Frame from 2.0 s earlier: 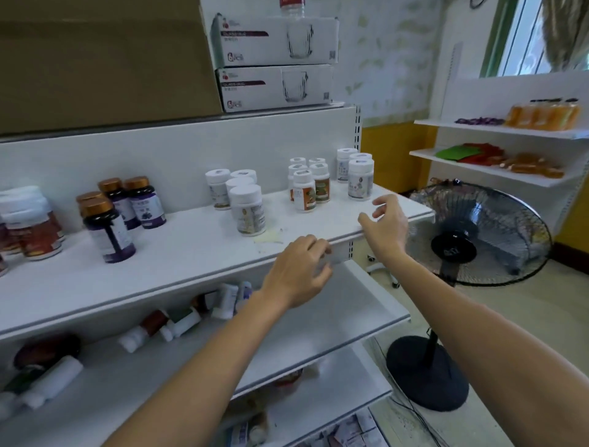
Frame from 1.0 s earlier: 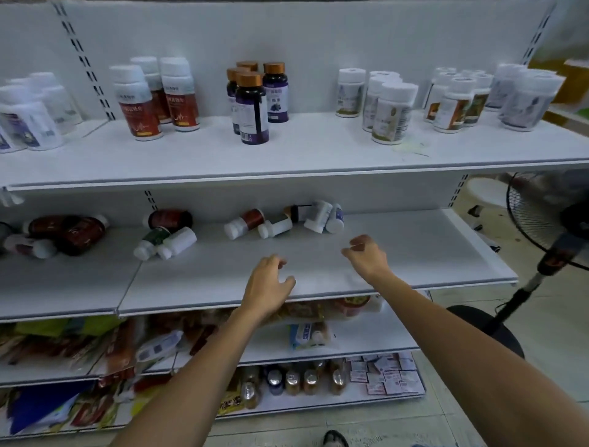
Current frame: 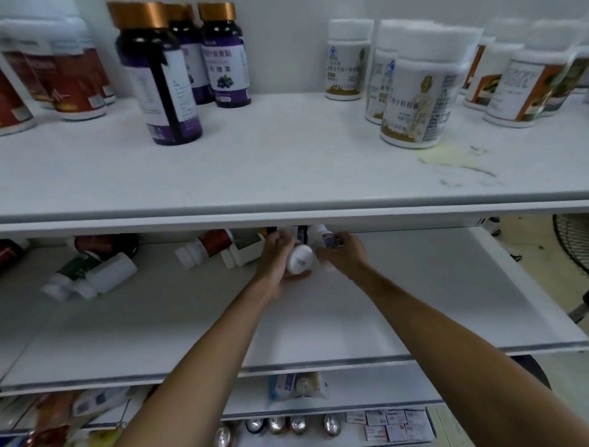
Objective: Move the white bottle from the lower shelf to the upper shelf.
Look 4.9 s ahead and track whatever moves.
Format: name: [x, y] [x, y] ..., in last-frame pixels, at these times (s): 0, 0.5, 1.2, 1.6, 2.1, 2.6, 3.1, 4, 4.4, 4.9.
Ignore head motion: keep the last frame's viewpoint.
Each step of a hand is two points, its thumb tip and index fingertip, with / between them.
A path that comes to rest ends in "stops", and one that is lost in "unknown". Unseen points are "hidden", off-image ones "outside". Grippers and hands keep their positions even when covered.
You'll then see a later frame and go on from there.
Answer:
white bottle with gold label: [298, 257] [172, 354] outside [346, 124] [381, 85] stops
white bottle with blue label: [323, 240] [282, 313] [391, 263] outside [565, 102] [476, 44] outside outside outside outside
left hand: [295, 232]/[293, 233] [165, 346]/[202, 342] outside/[72, 275] [416, 129]/[324, 115] [407, 97]/[342, 77] [321, 111]/[309, 94] outside outside outside outside
right hand: [318, 250]/[327, 250] [255, 341]/[276, 308] [518, 76]/[353, 196] outside outside/[565, 17] outside outside outside outside outside

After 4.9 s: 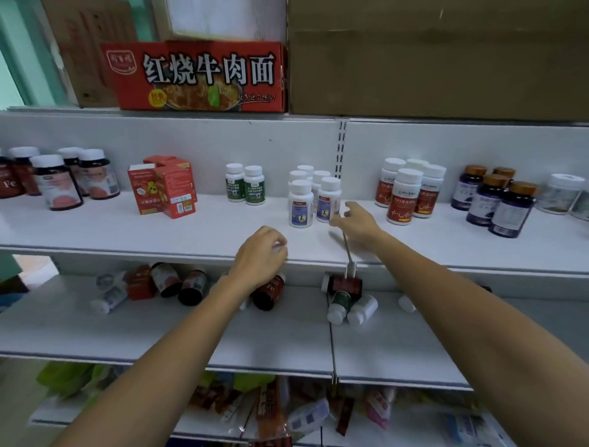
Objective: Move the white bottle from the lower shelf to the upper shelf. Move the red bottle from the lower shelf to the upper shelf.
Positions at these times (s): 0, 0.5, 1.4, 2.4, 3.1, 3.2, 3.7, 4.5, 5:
red Fe bottle with white cap: [269, 292] [269, 292] [272, 290] [266, 318] outside outside outside outside outside
red Fe bottle with white cap: [343, 286] [343, 286] [344, 287] [303, 284] [77, 345] [42, 348] outside [13, 187] [18, 180]
left hand: [282, 246]/[284, 241] [289, 337]/[296, 319] [282, 316]/[278, 306] [276, 324]/[267, 326] outside outside outside outside outside
right hand: [333, 221]/[340, 210] [366, 312]/[359, 303] [356, 304]/[354, 301] [297, 297]/[311, 290] [24, 370]/[42, 360] outside/[4, 359] outside outside outside/[16, 160]

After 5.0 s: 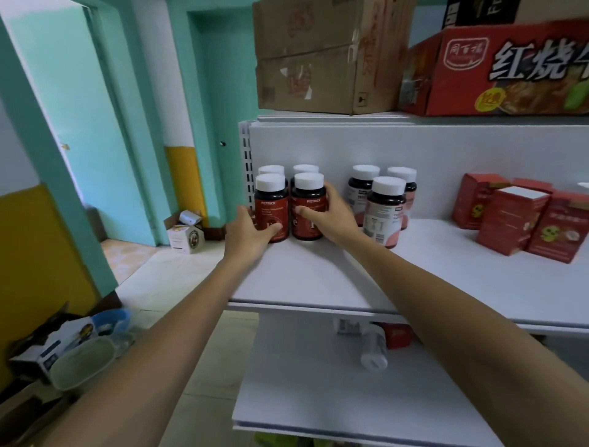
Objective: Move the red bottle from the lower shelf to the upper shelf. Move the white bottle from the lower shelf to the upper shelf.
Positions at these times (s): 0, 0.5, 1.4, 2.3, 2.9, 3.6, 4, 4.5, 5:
white jar with gray print: [348, 325] [348, 325] [348, 325] [353, 347] [458, 438] outside outside hidden hidden
white jar with gray print: [373, 347] [373, 347] [373, 347] [386, 360] outside outside outside hidden hidden
left hand: [280, 222]/[254, 214] [314, 275]/[298, 248] [358, 381]/[352, 360] [354, 366]/[339, 344] outside/[462, 440] outside outside unknown
right hand: [296, 208]/[313, 182] [338, 234]/[356, 199] [428, 369]/[425, 359] [378, 372]/[384, 341] [540, 430]/[519, 432] outside outside unknown

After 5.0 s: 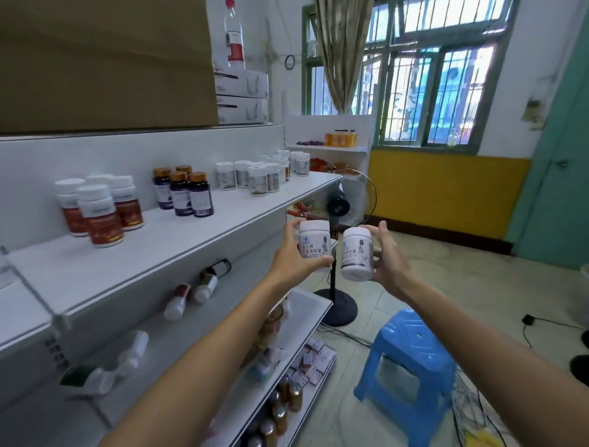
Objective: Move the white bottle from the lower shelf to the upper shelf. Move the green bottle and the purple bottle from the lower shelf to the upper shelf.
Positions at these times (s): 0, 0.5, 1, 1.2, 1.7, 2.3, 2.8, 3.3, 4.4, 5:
white jar with gray print: [315, 242] [302, 178] [309, 172] [310, 167] [302, 167] stops
white jar with gray print: [357, 253] [332, 185] [335, 170] [332, 164] [318, 161] [311, 161] stops
white bottle with green label: [206, 288] [206, 288] [206, 288] [206, 288] [206, 288] [206, 288] [206, 288] [206, 288] [209, 282] [214, 304]
purple bottle with orange cap: [218, 269] [218, 269] [218, 269] [218, 269] [218, 269] [218, 269] [218, 269] [218, 269] [216, 270] [237, 282]
left hand: [333, 259]/[308, 221] [314, 185]/[297, 159] [321, 179]/[305, 158] [322, 172]/[306, 155] [317, 172]/[299, 166] [314, 172]/[298, 164] [329, 185]/[318, 177] [302, 248]/[291, 249] [216, 278]/[200, 275] [220, 295]/[205, 293]
right hand: [379, 221]/[355, 227] [333, 174]/[332, 171] [331, 165]/[334, 155] [329, 159]/[330, 154] [317, 162]/[316, 153] [312, 165]/[314, 150] [333, 174]/[332, 164] [309, 235]/[303, 229] [225, 274]/[212, 260] [233, 291]/[231, 280]

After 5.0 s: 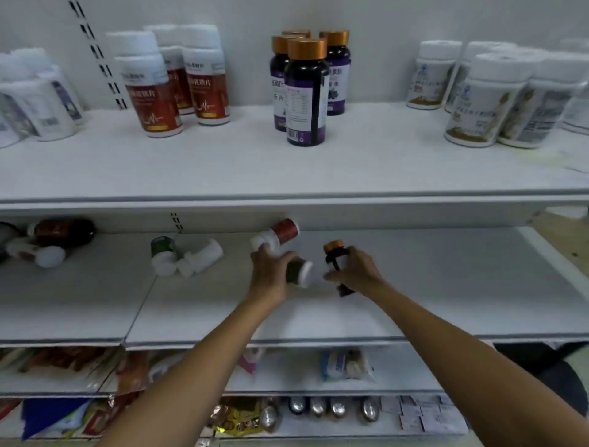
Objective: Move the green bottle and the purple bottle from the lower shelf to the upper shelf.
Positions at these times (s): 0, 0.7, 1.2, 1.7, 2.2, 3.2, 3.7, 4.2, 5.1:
white bottle with green label: [297, 272] [103, 342] [78, 240] [227, 115] [256, 100] outside outside outside outside
purple bottle with orange cap: [340, 267] [192, 348] [246, 191] [380, 82] [351, 66] [211, 19] hidden hidden hidden
left hand: [300, 270]/[288, 253] [122, 386]/[136, 328] [95, 252]/[18, 109] [263, 146]/[221, 89] [284, 124]/[251, 75] outside outside outside outside
right hand: [323, 276]/[339, 258] [186, 302]/[193, 300] [222, 160]/[251, 134] [328, 76]/[344, 55] [331, 82]/[333, 54] outside outside outside outside

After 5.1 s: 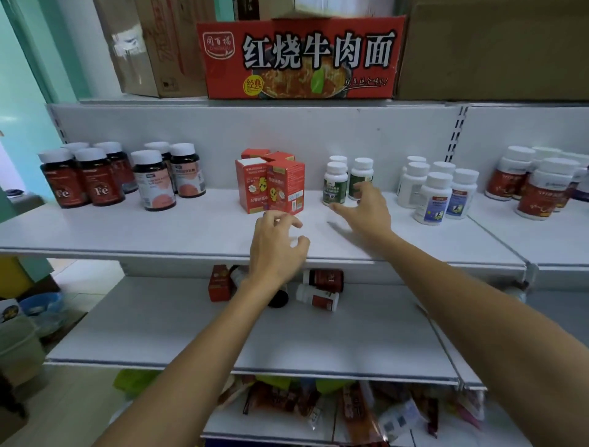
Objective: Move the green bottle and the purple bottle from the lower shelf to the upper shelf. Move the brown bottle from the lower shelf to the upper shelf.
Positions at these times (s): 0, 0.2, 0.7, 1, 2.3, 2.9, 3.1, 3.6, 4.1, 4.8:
brown bottle with pink label: [239, 277] [239, 277] [239, 277] [239, 277] [227, 313] [162, 301] [142, 254] [138, 200] [137, 189] [106, 190]
brown bottle with pink label: [278, 297] [278, 297] [278, 297] [278, 297] [263, 305] [210, 300] [200, 251] [176, 191] [170, 179] [138, 183]
left hand: [300, 232]/[297, 220] [289, 267]/[291, 254] [248, 342]/[246, 323] [219, 340]/[217, 324] [241, 321]/[225, 304] [179, 302]/[147, 277] [157, 262]/[133, 241] [155, 206]/[129, 189] [156, 204]/[135, 183] [137, 238]/[133, 219]
right hand: [330, 206]/[350, 189] [346, 220]/[358, 215] [303, 306]/[310, 306] [273, 320]/[280, 310] [253, 322]/[264, 309] [209, 295]/[210, 282] [202, 239]/[206, 239] [176, 192]/[199, 184] [168, 191]/[192, 166] [188, 220]/[206, 198]

